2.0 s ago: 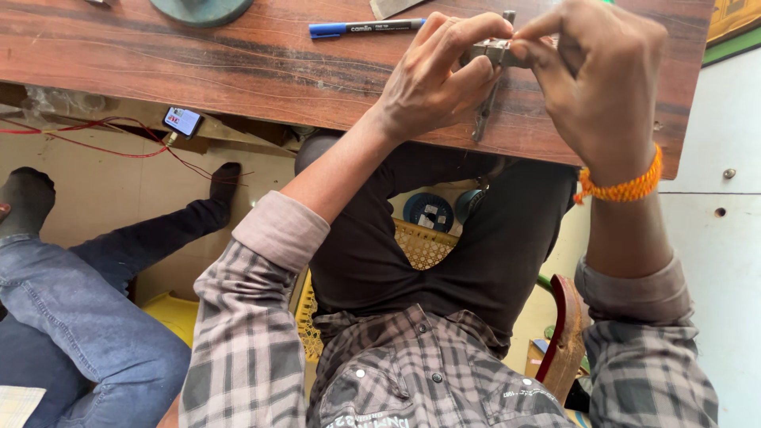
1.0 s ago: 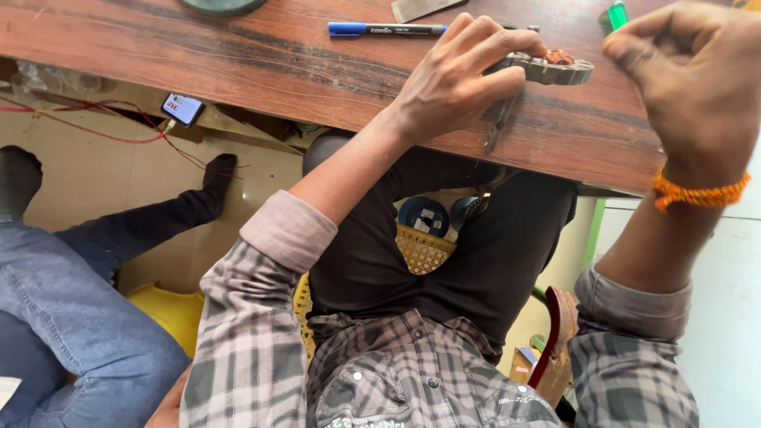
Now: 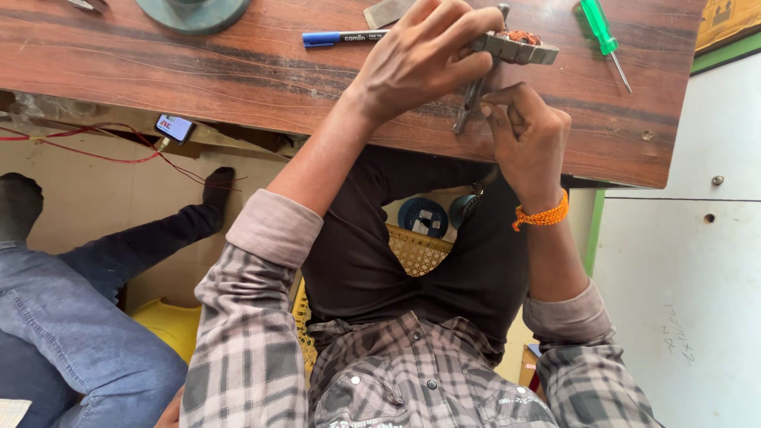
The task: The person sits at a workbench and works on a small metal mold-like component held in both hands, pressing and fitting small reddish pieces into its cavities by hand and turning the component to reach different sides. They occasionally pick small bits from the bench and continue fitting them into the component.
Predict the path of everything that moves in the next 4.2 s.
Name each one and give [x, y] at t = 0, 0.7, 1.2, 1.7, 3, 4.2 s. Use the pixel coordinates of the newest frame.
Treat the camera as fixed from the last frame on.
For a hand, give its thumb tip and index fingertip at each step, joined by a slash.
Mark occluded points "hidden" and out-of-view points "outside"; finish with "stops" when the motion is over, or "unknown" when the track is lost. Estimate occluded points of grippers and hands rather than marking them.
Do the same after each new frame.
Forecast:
left hand: [466, 60]/[463, 64] [469, 80]/[477, 78] [472, 81]/[460, 72] [476, 75]/[462, 73] [480, 76]/[500, 63] [486, 73]/[474, 69]
right hand: [490, 105]/[491, 103] [490, 121]/[494, 111] [515, 50]/[522, 53] [535, 4]/[542, 2] [492, 100]/[492, 89] [517, 17]/[517, 9]

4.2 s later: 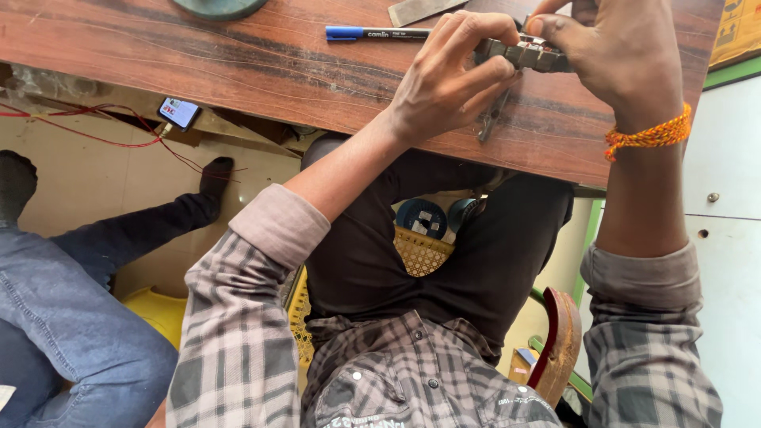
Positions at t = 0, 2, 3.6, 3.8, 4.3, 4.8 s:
left hand: [509, 78]/[499, 74] [502, 94]/[533, 77] [507, 79]/[499, 69] [499, 77]/[489, 79] [513, 71]/[503, 57] [512, 81]/[503, 74]

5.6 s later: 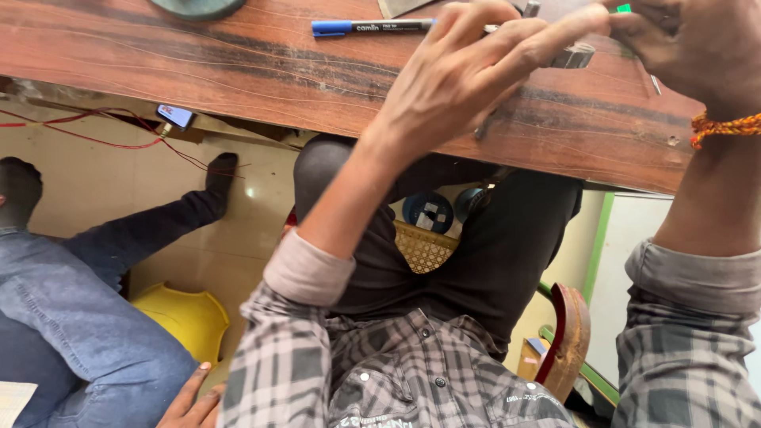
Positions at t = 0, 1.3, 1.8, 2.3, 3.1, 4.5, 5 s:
gray slotted metal stator with copper windings: [541, 50] [530, 48] [526, 45] [534, 45] [533, 49] [515, 43] [515, 43]
left hand: [524, 62]/[585, 7] [505, 72]/[483, 74] [515, 69]/[498, 72] [506, 74]/[499, 72] [523, 64]/[529, 11] [512, 96]/[493, 96] [509, 75]/[491, 74]
right hand: [614, 18]/[626, 14] [562, 99]/[576, 85] [554, 2]/outside outside [570, 76]/[570, 68] [550, 66]/[558, 70] unknown

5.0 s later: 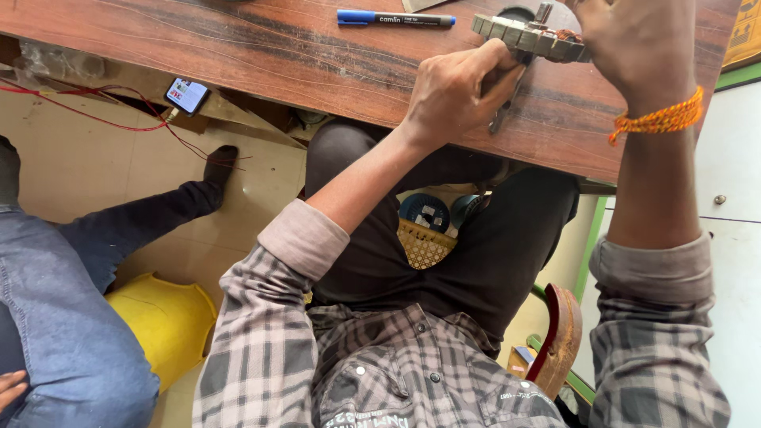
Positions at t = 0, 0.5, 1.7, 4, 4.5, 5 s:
gray slotted metal stator with copper windings: [531, 38] [550, 46] [551, 50] stops
left hand: [520, 73]/[503, 71] [541, 58]/[582, 5] [508, 100]/[518, 85] [521, 89]/[557, 24] [490, 77]/[555, 32] [544, 77]/[563, 31]

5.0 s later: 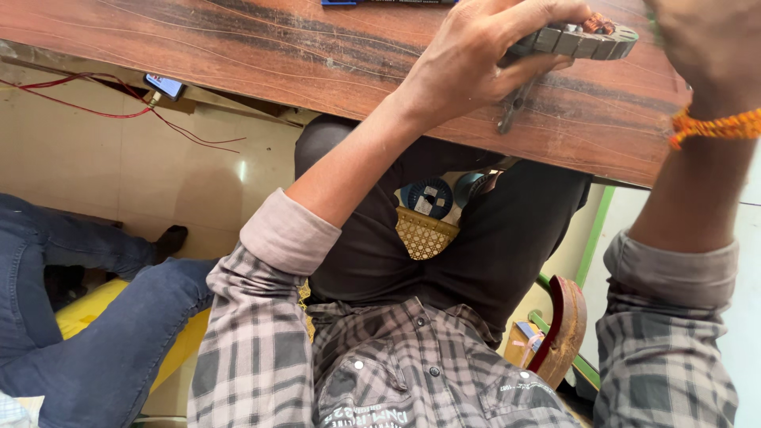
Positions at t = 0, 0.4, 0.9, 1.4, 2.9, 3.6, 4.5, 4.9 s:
gray slotted metal stator with copper windings: [571, 39] [561, 37] [563, 33] [555, 26] [579, 43] hidden [536, 28] [545, 22]
left hand: [558, 63]/[583, 12] [551, 54]/[580, 11] [547, 53]/[568, 5] [512, 90]/[516, 83] [561, 57]/[634, 15] unknown
right hand: [638, 0]/outside [609, 55]/[622, 52] [531, 98]/[526, 94] [557, 139]/[560, 136] unknown

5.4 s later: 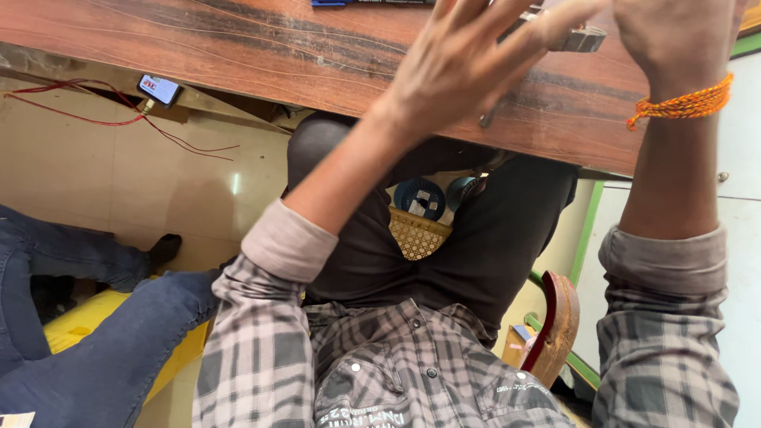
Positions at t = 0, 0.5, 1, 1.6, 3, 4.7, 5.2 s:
gray slotted metal stator with copper windings: [549, 33] [552, 35] [546, 34] [528, 24] [544, 30] [518, 21] [528, 23]
left hand: [527, 47]/[552, 16] [527, 59]/[551, 15] [507, 67]/[546, 44] [505, 72]/[493, 78] [519, 46]/outside [511, 74]/[493, 68] [509, 66]/[499, 58]

